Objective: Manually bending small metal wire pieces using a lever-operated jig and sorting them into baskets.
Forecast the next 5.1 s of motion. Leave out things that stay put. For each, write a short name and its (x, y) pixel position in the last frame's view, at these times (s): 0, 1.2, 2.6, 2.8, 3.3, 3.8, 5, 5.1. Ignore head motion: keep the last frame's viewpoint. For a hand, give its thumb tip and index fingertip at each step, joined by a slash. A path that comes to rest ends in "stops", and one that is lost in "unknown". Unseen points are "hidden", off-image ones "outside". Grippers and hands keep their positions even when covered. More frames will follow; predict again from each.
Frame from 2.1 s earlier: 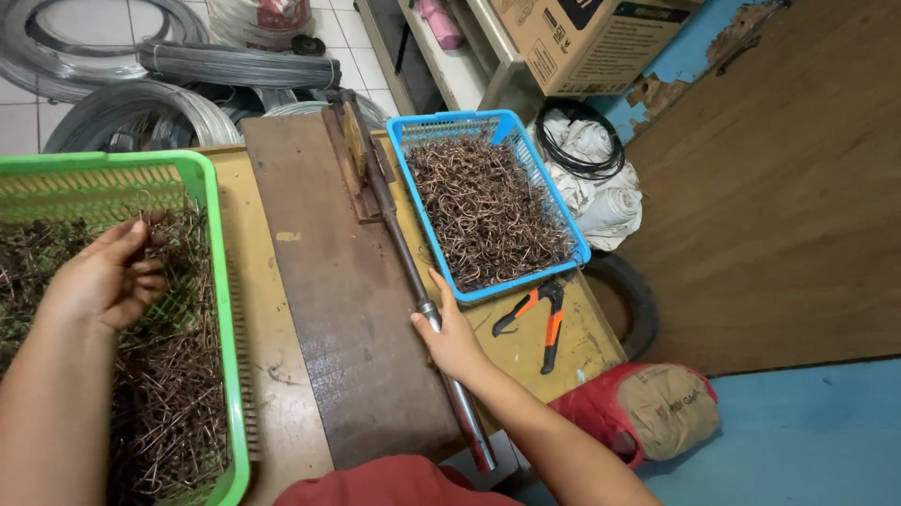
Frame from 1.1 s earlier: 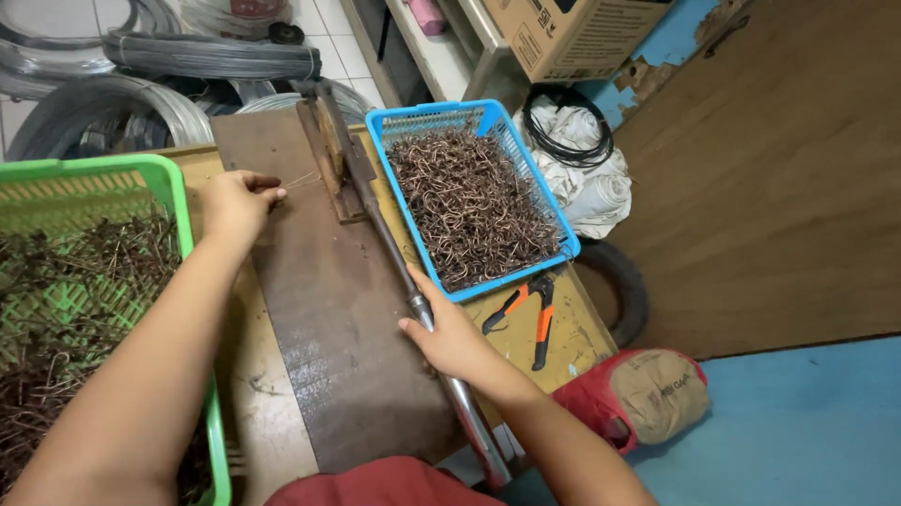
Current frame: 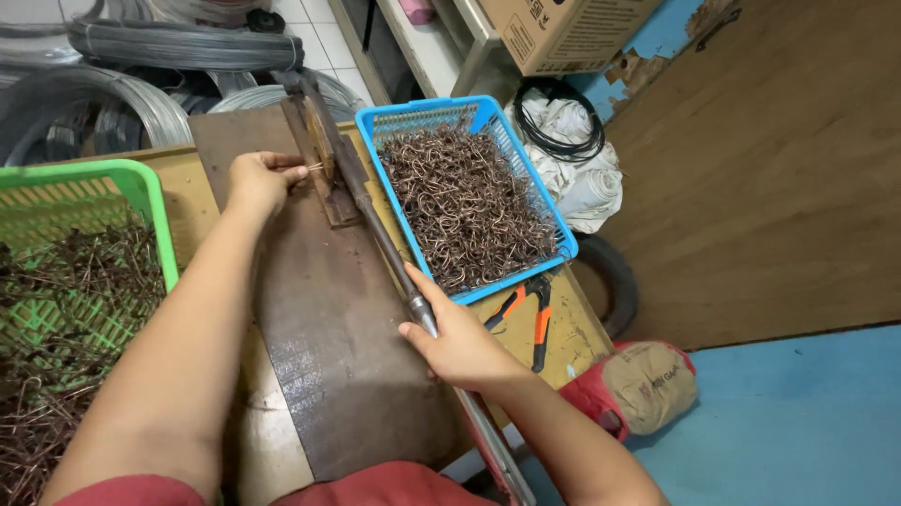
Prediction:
small copper wire pieces: (315, 167) (337, 165) (323, 170) stops
left hand: (308, 170)/(303, 159) (322, 172)/(314, 158) (443, 226)/(433, 158) (455, 290)/(465, 218) (455, 293)/(468, 222) (458, 294)/(469, 218) (301, 178)/(300, 175) (303, 179)/(303, 176)
right hand: (405, 333)/(402, 270) (391, 342)/(396, 277) (393, 335)/(410, 289) (386, 342)/(408, 324) (402, 339)/(408, 335) (409, 347)/(414, 335) (391, 338)/(407, 296) (389, 335)/(405, 288)

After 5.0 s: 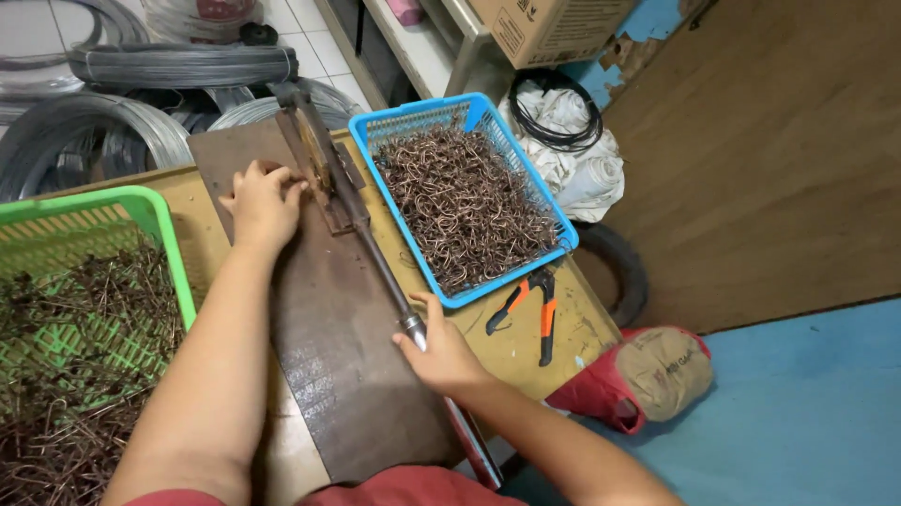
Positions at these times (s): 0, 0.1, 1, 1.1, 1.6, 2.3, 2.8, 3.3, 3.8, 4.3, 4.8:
small copper wire pieces: (314, 183) (314, 184) (295, 241) (265, 263) hidden hidden hidden hidden hidden hidden hidden
small copper wire pieces: hidden hidden hidden hidden hidden hidden hidden (50, 305) (7, 300) (79, 292) (92, 285)
left hand: (300, 188)/(298, 186) (302, 190)/(301, 186) (272, 236)/(266, 239) (231, 257)/(230, 259) (282, 191)/(288, 174) (186, 343)/(129, 319) (109, 350)/(101, 349) (31, 300)/(25, 306) outside (54, 301)/(57, 285) (82, 302)/(79, 285)
right hand: (397, 341)/(410, 298) (394, 339)/(407, 291) (408, 332)/(421, 291) (410, 335)/(419, 300) (409, 334)/(417, 300) (409, 332)/(416, 298) (410, 332)/(417, 298) (411, 334)/(415, 300) (411, 330)/(417, 297) stops

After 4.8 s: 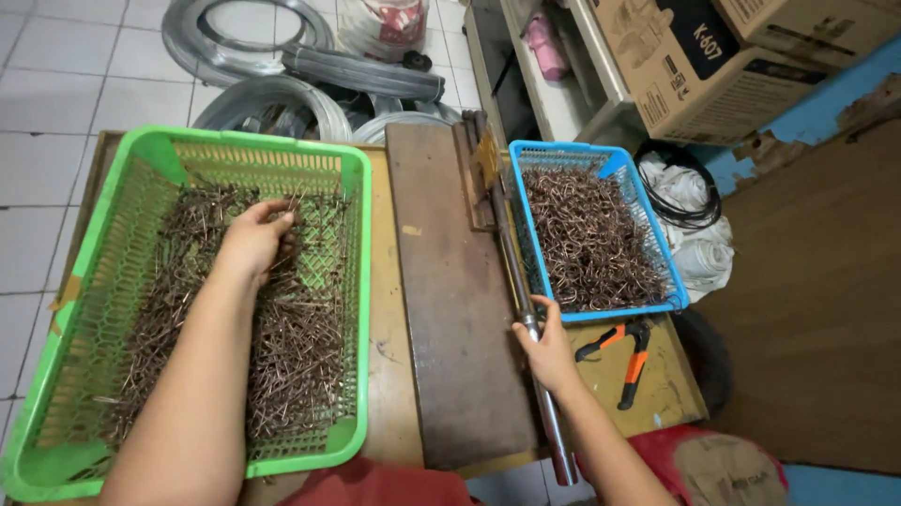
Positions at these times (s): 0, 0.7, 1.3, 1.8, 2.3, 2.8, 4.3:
steel jig lever: (520, 291) (520, 291) (543, 264) (531, 277) (522, 282) (518, 281) (511, 290)
small copper wire pieces: (297, 208) (407, 188) (463, 181) (483, 181) (486, 180) hidden (482, 180)
left hand: (289, 217)/(287, 205) (391, 200)/(390, 189) (446, 183)/(453, 175) (472, 185)/(465, 170) (470, 184)/(463, 174) (513, 186)/(532, 144) (570, 310)/(596, 258)
right hand: (517, 328)/(532, 301) (507, 326)/(529, 282) (533, 307)/(556, 255) (523, 315)/(547, 274) (515, 315)/(530, 292) (512, 314)/(516, 303) (511, 323)/(516, 327)

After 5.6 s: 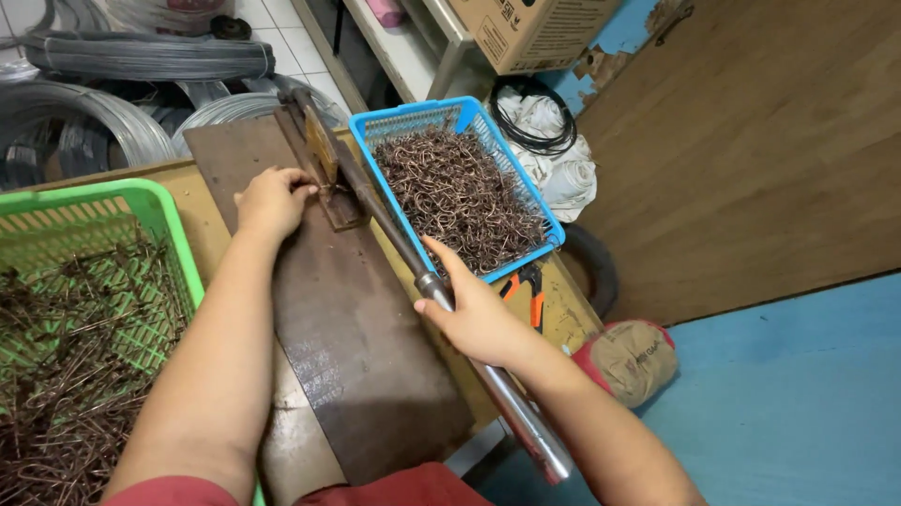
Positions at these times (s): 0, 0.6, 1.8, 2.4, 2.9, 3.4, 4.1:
small copper wire pieces: (327, 187) (331, 206) hidden hidden hidden hidden hidden
small copper wire pieces: hidden hidden hidden hidden (61, 308) (99, 318) (264, 195)
left hand: (312, 187)/(312, 180) (315, 210)/(315, 204) (114, 249)/(59, 223) (151, 356)/(140, 339) (62, 317)/(31, 301) (81, 321)/(85, 307) (253, 199)/(248, 198)
right hand: (418, 310)/(419, 237) (424, 309)/(428, 245) (416, 323)/(419, 276) (418, 320)/(425, 272) (416, 321)/(426, 272) (420, 318)/(430, 272) (414, 321)/(417, 279)

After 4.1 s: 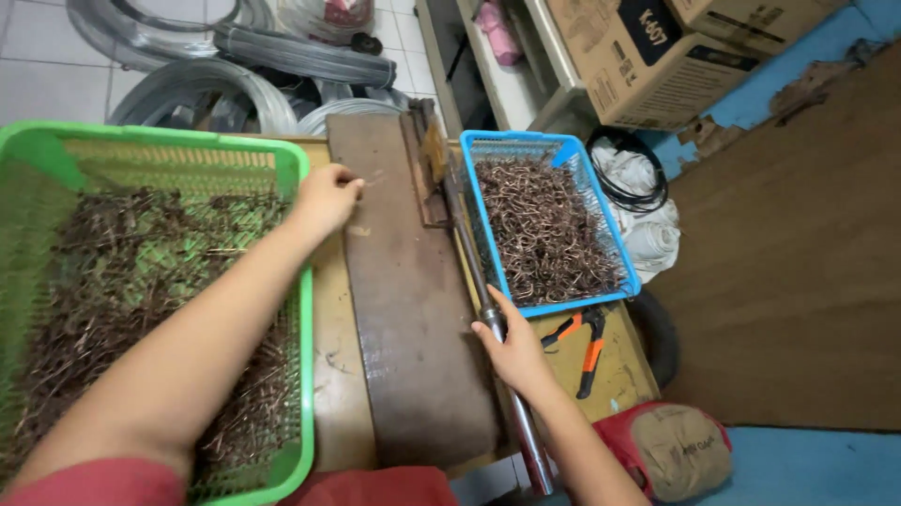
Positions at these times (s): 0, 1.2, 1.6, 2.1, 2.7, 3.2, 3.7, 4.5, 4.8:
small copper wire pieces: (372, 180) (435, 174) (427, 179) (429, 176) (438, 168) (428, 170) (428, 176) (436, 170) (436, 170)
left hand: (363, 181)/(359, 180) (419, 171)/(416, 152) (420, 186)/(417, 179) (421, 178)/(424, 183) (536, 255)/(562, 218) (422, 159)/(411, 145) (412, 177)/(420, 173) (497, 254)/(511, 244) (506, 265)/(531, 251)

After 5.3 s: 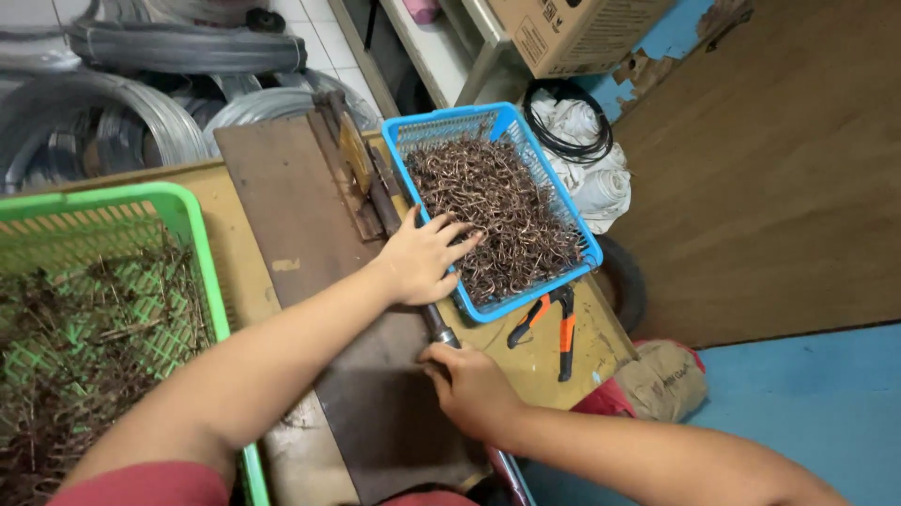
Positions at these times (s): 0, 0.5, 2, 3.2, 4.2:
small copper wire pieces: (353, 191) (353, 191) (353, 191) (318, 226) hidden
left hand: (463, 276)/(482, 233) (462, 272)/(481, 228) (330, 165)/(313, 153) (298, 219)/(292, 223) unknown
right hand: (428, 369)/(419, 363) (438, 366)/(428, 320) (439, 368)/(443, 307) (449, 353)/(451, 336) (444, 350)/(449, 342)

